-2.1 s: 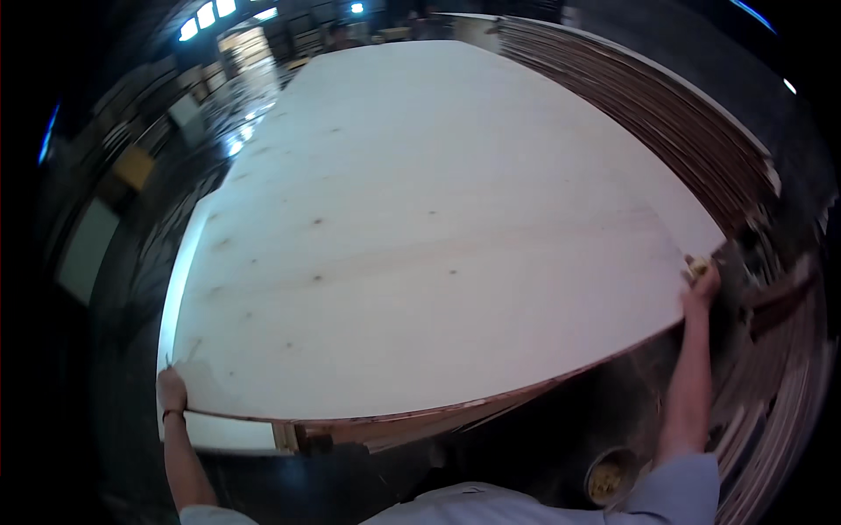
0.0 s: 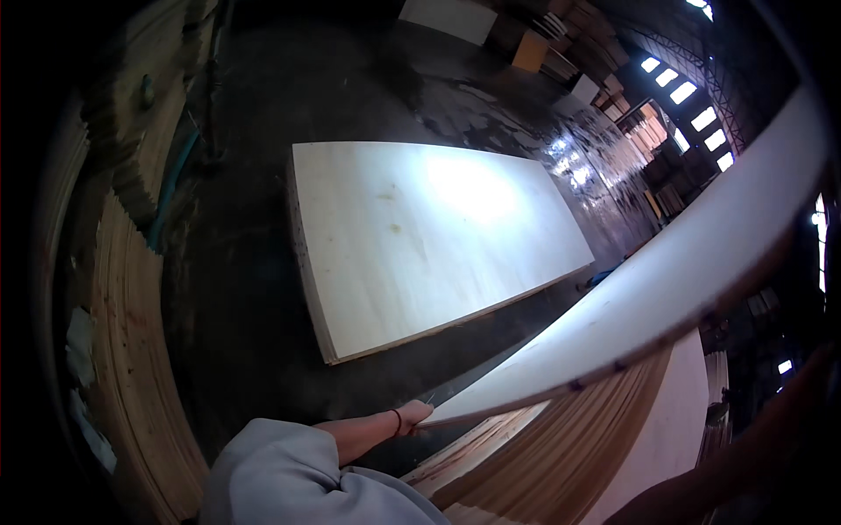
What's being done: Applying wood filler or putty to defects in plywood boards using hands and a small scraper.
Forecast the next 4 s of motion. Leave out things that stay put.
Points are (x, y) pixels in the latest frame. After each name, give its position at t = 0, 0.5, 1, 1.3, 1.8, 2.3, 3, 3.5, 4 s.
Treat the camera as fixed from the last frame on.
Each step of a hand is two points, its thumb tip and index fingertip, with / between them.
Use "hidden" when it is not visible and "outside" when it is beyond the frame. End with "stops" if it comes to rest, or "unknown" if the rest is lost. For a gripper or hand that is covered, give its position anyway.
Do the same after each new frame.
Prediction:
pale plywood sheet: (657, 289) (442, 204) (550, 278) stops
scraper with yellow putty: hidden (571, 427) (534, 362) (509, 356) (479, 319) (486, 340) (412, 490) outside outside
small metal knife: hidden hidden hidden hidden hidden (480, 316) (438, 477) (572, 477) (573, 475)
left hand: (432, 406)/(432, 421) (333, 397)/(339, 393) (293, 367)/(292, 381) (345, 338)/(338, 350) (461, 307)/(453, 301) (475, 333)/(507, 329) (430, 487)/(435, 494) (571, 491)/(570, 492) (569, 486)/(571, 484)
right hand: (803, 388)/(816, 368) (580, 419)/(570, 414) (540, 357)/(538, 352) (516, 350)/(515, 346) (487, 322)/(486, 313) (490, 344)/(495, 334) (412, 494)/(424, 486) outside outside

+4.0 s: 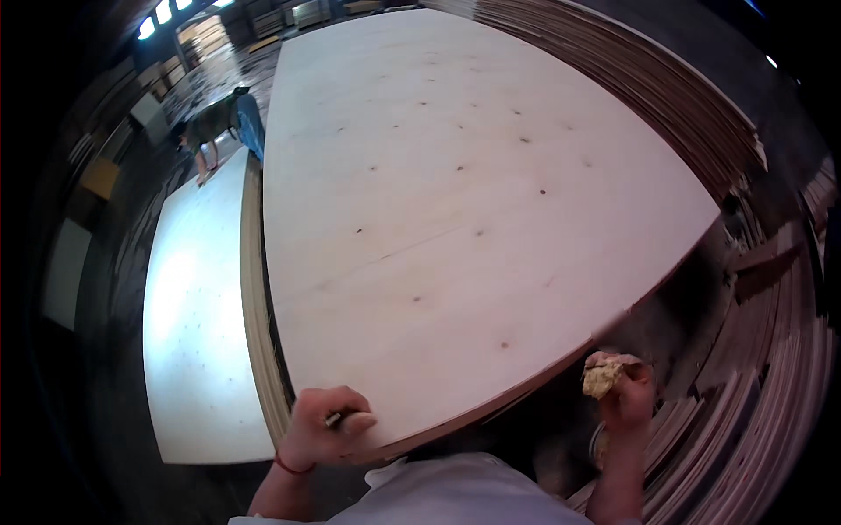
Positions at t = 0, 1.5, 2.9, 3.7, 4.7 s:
scraper with yellow putty: (605, 378) (635, 238) (701, 195) (701, 204) (749, 301)
small metal knife: (336, 419) (331, 355) hidden hidden (750, 126)
rough plywood sheet with dark streaks: (657, 47) (657, 47) (657, 47) (657, 47) (740, 109)
left hand: (365, 418)/(363, 412) (334, 364)/(335, 364) unknown
right hand: (609, 371)/(611, 359) (631, 231)/(624, 231) (706, 185)/(703, 192) (706, 200)/(698, 194) (753, 301)/(748, 297)

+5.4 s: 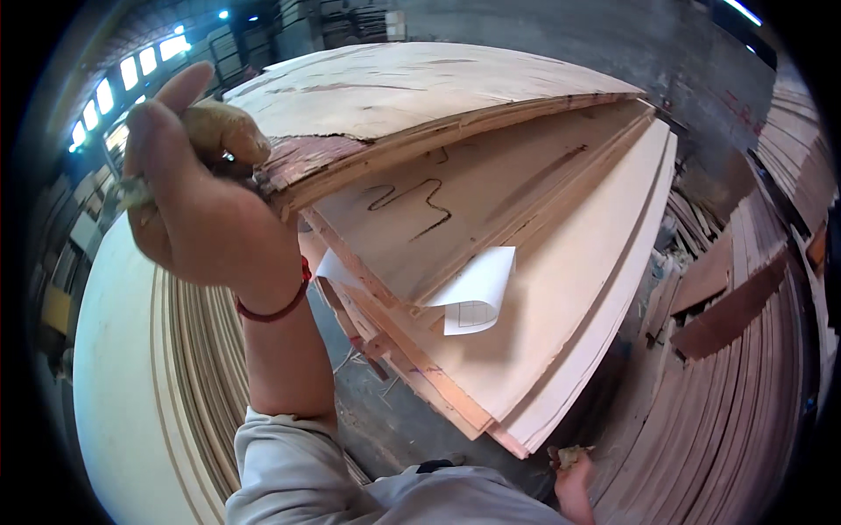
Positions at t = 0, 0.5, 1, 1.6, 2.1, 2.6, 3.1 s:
scraper with yellow putty: (569, 457) (543, 455) outside hidden hidden hidden hidden
small metal knife: (131, 193) (191, 252) outside hidden hidden hidden hidden
rough plywood sheet with dark streaks: (407, 81) (418, 143) (418, 143) (418, 143) hidden hidden hidden
left hand: (137, 122)/(200, 74) (201, 202)/(238, 171) outside unknown
right hand: (578, 451)/(572, 447) (547, 443)/(543, 446) (439, 523)/(434, 523) unknown

